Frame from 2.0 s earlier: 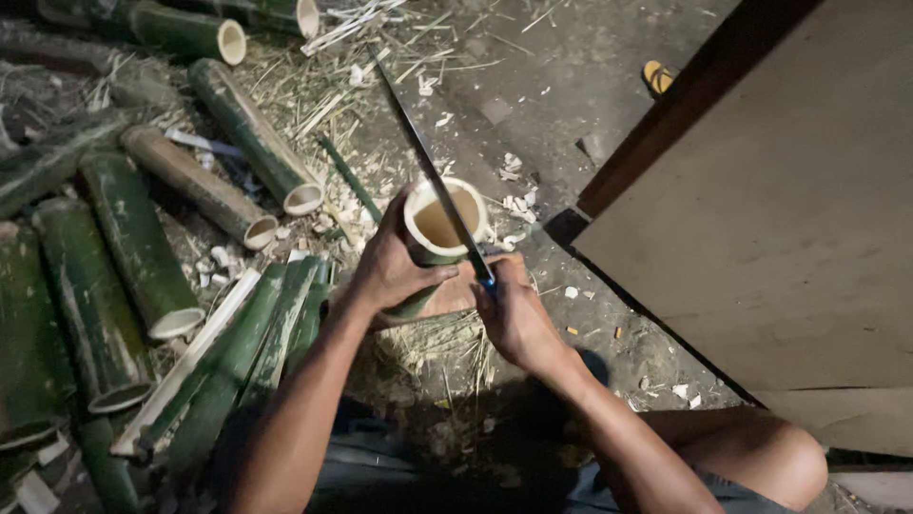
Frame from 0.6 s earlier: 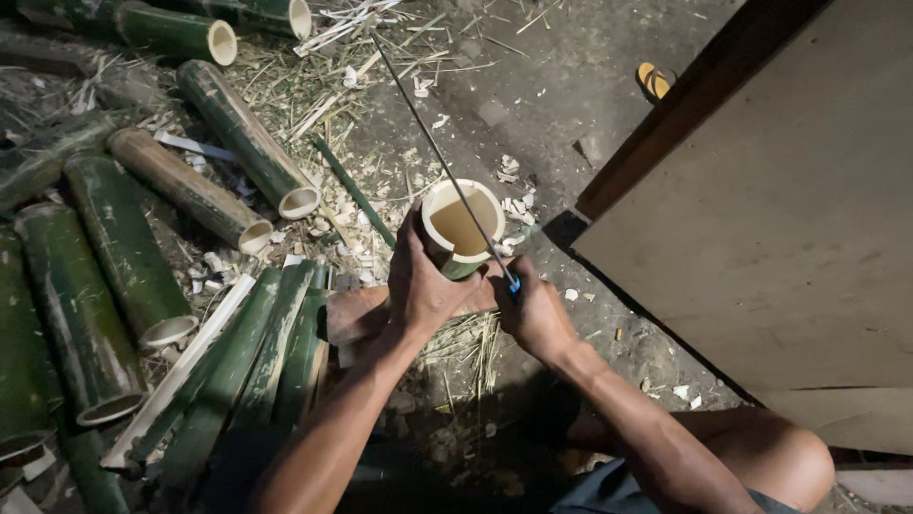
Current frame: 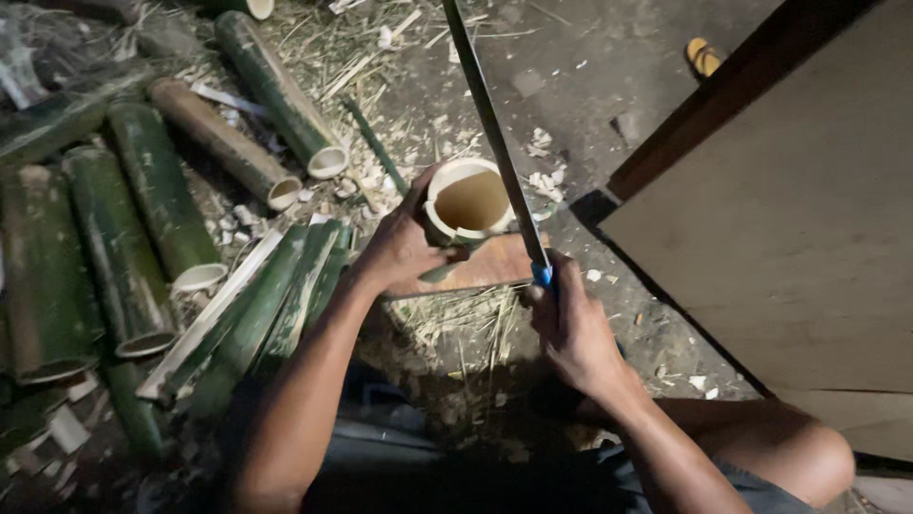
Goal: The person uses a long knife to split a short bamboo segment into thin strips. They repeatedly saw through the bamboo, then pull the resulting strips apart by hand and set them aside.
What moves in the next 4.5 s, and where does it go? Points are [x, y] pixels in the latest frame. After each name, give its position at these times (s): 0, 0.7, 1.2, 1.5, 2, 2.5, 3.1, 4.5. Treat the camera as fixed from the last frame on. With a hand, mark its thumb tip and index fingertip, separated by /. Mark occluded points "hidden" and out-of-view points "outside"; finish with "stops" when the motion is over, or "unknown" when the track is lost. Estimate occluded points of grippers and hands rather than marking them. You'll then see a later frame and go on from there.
long knife with blue handle: [502, 157] [538, 240] [495, 182] [477, 187] [475, 175] [464, 179] [480, 174] [575, 160]
green bamboo segment: [465, 214] [468, 220] [488, 212] [482, 218] [465, 216] [465, 219] [475, 219] [450, 221]
left hand: [462, 260]/[439, 168] [464, 267]/[443, 173] [504, 250]/[456, 173] [506, 252]/[432, 184] [461, 268]/[440, 169] [462, 262]/[441, 166] [485, 264]/[449, 167] [444, 269]/[428, 169]
right hand: [536, 297]/[547, 262] [529, 291]/[539, 270] [521, 273]/[532, 261] [518, 298]/[528, 275] [527, 304]/[536, 273] [516, 294]/[527, 271] [516, 285]/[533, 275] [544, 306]/[555, 284]

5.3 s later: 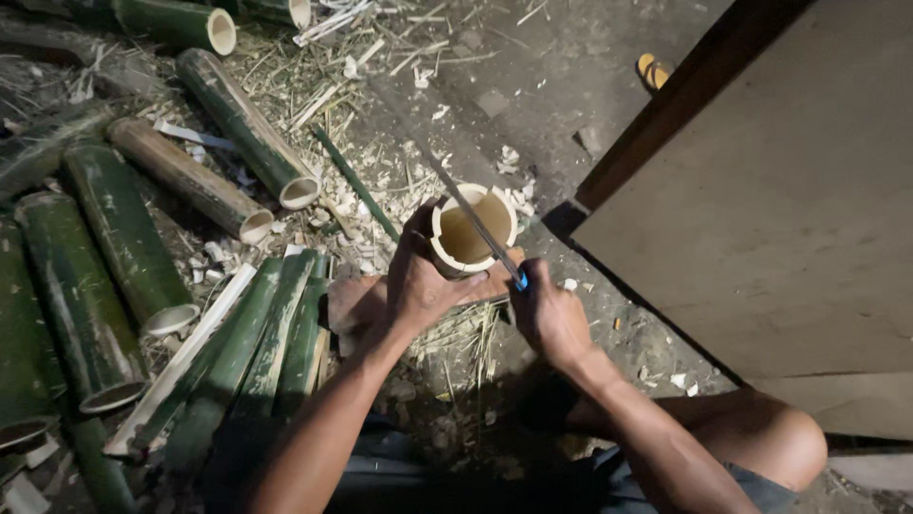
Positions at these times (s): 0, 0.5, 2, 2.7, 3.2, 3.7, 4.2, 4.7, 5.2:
long knife with blue handle: [456, 197] [440, 175] [445, 191] [542, 201] [490, 284] [457, 308] stops
green bamboo segment: [468, 238] [429, 232] [450, 238] [424, 221] [442, 222] [439, 278] [434, 272] [496, 271] [436, 253]
left hand: [481, 273]/[434, 203] [446, 272]/[399, 192] [465, 281]/[422, 195] [460, 242]/[385, 176] [468, 239]/[413, 176] [484, 248]/[493, 202] [442, 221]/[443, 210] [537, 246]/[534, 221] [427, 228]/[414, 239]
right hand: [514, 290]/[529, 271] [498, 321]/[510, 290] [473, 310]/[473, 304] [499, 301]/[508, 293] [481, 334]/[503, 319] [451, 278]/[475, 227] [461, 311]/[483, 290] [494, 287]/[513, 251] [492, 305]/[515, 287]

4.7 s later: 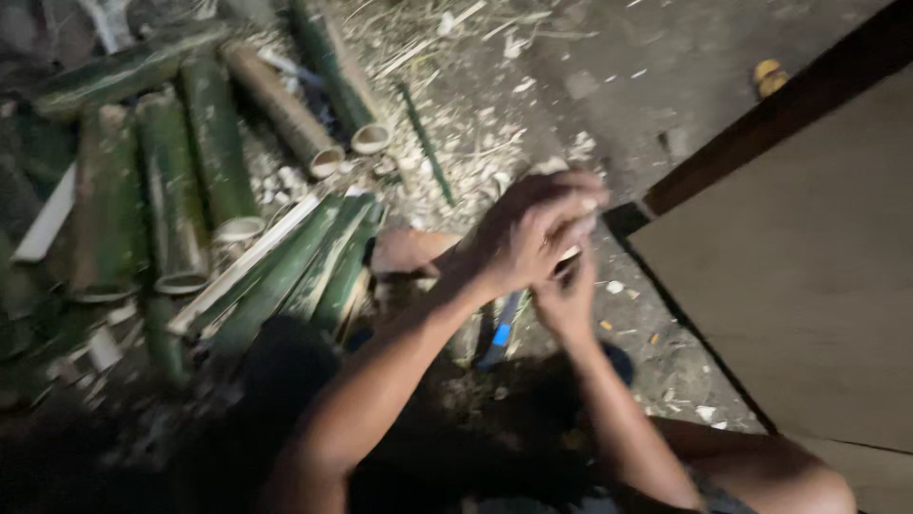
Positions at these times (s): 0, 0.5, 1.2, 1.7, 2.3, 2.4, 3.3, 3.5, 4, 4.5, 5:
green bamboo segment: [535, 243] [481, 206] [472, 183] [480, 200] [397, 190] [405, 200] [464, 248] [465, 268] [462, 267] [512, 276] [462, 230]
left hand: [582, 223]/[584, 198] [476, 185]/[462, 196] [520, 190]/[500, 177] [520, 211]/[504, 200] [366, 120]/[370, 134] [394, 127]/[400, 140] [484, 169]/[465, 173] [311, 100]/[336, 119] [480, 176]/[456, 192] [486, 167]/[457, 186] [451, 151]/[455, 165]
right hand: [530, 261]/[557, 229] [524, 279]/[551, 266] [517, 262]/[539, 206] [496, 241]/[525, 218] [674, 250]/[697, 267] [642, 251]/[667, 250] [494, 266]/[541, 252] [594, 288]/[639, 285] [490, 239]/[518, 224] [562, 243]/[617, 239] [487, 211]/[513, 174]

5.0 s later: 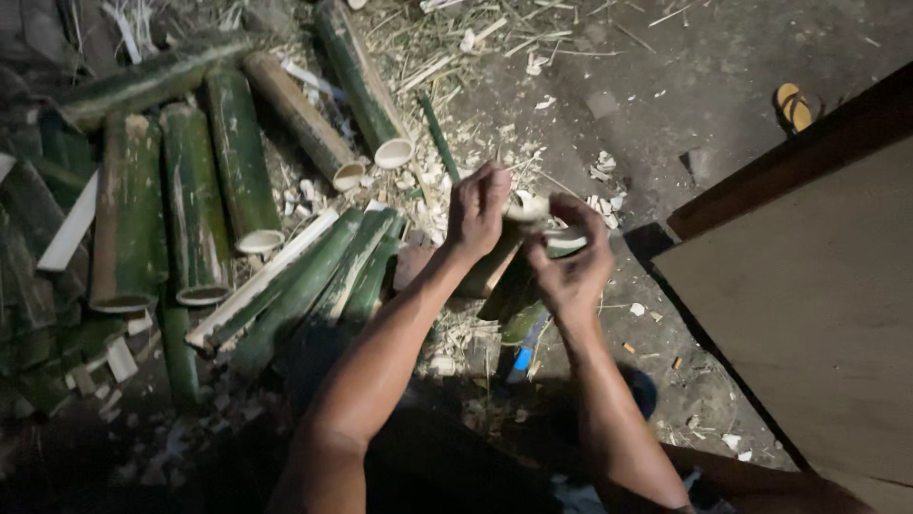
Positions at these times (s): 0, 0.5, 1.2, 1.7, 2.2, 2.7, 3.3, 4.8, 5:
green bamboo segment: [521, 264] [563, 312] [440, 303] [364, 257] [330, 281] [322, 277] stops
green bamboo segment with pale scratches: [195, 203] [195, 203] [195, 203] [195, 203] [195, 203] [195, 203] [181, 186] [563, 218] [564, 211]
left hand: [500, 176]/[501, 189] [257, 132]/[289, 140] [437, 207]/[470, 186] [415, 297]/[383, 212] [342, 292]/[319, 242] [231, 277]/[228, 282] [198, 209]/[192, 220] [574, 264]/[545, 167] [571, 252]/[549, 168]
right hand: [535, 239]/[563, 202] [614, 285]/[648, 285] [464, 260]/[485, 237] [463, 191]/[463, 187] [353, 266]/[367, 251] [325, 285]/[337, 280] [312, 288]/[317, 289] [565, 262]/[576, 239] [537, 313]/[568, 312]

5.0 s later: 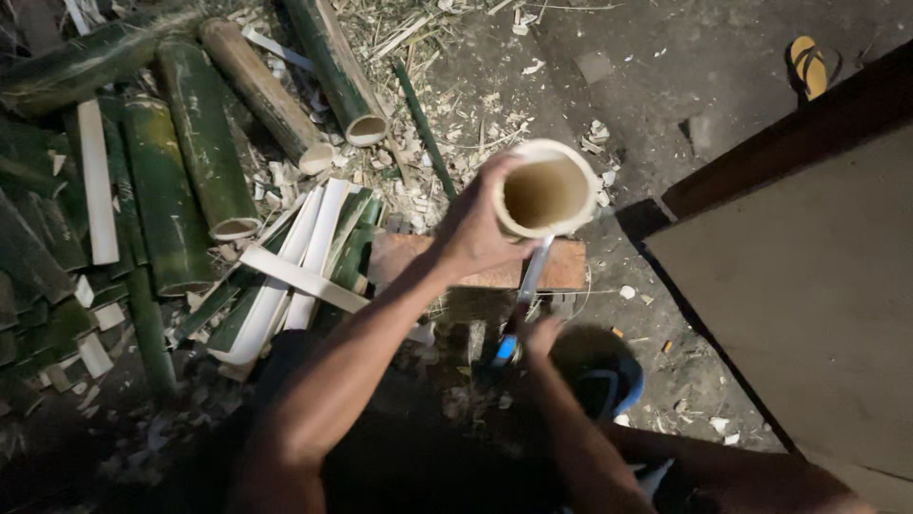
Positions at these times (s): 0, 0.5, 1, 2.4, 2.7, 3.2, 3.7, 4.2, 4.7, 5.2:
long knife with blue handle: [526, 293] [585, 225] [553, 137] [519, 135] [555, 150] [526, 151] [515, 152] [535, 165] [545, 159] [598, 168]
green bamboo segment with pale scratches: [535, 200] [504, 183] [517, 184] [515, 159] [502, 184] [502, 188] [502, 188] [516, 180] [496, 187] [506, 188]
left hand: [542, 246]/[512, 155] [512, 230]/[464, 131] [529, 231]/[481, 136] [537, 203]/[457, 146] [514, 239]/[484, 146] [506, 236]/[478, 137] [503, 238]/[493, 156] [532, 230]/[469, 151] [489, 239]/[473, 130] [491, 249]/[481, 133]
right hand: [521, 301]/[554, 298] [542, 284]/[564, 265] [550, 258]/[567, 216] [531, 238]/[550, 223] [557, 295]/[569, 261] [555, 297]/[566, 277] [521, 278]/[525, 269] [553, 254]/[568, 236] [558, 291]/[573, 265] [565, 293]/[581, 278]

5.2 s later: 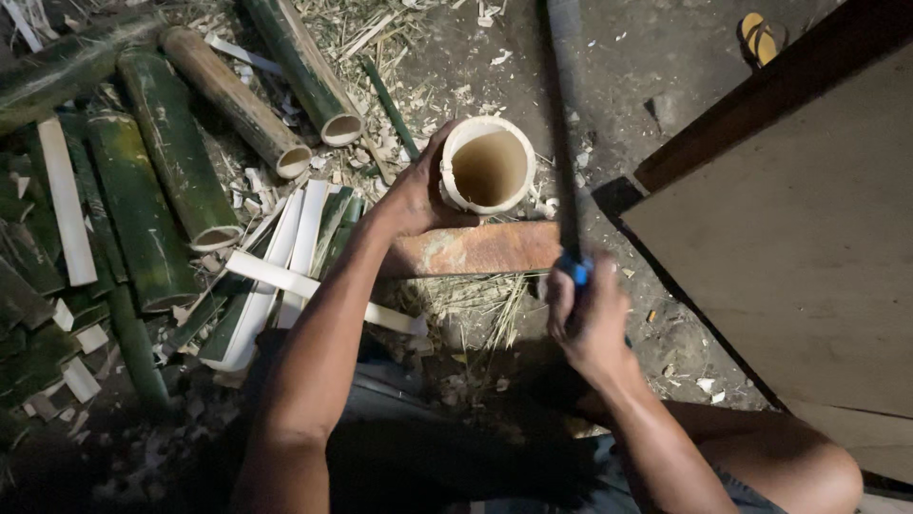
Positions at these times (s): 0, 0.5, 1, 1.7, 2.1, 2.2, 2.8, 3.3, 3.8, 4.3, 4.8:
long knife with blue handle: [569, 143] [504, 97] [488, 127] [454, 107] [506, 120] [499, 135] [478, 138] [468, 127] [489, 102] [496, 101] [527, 111]
green bamboo segment with pale scratches: [484, 174] [495, 149] [484, 156] [478, 149] [467, 164] [472, 179] [464, 177] [461, 165] [474, 132] [480, 135] [507, 148]
left hand: [475, 233]/[455, 122] [489, 208]/[462, 87] [497, 203]/[471, 118] [500, 190]/[429, 134] [475, 213]/[433, 122] [466, 228]/[441, 129] [463, 222]/[434, 129] [462, 211]/[431, 123] [477, 193]/[435, 94] [489, 184]/[434, 113] [523, 187]/[467, 127]
right hand: [549, 265]/[563, 250] [542, 228]/[554, 211] [498, 234]/[502, 237] [522, 220]/[538, 200] [515, 254]/[526, 241] [528, 259]/[540, 239] [516, 260]/[528, 242] [498, 238]/[511, 224] [513, 195]/[527, 187] [507, 206]/[513, 216] [551, 214]/[556, 214]

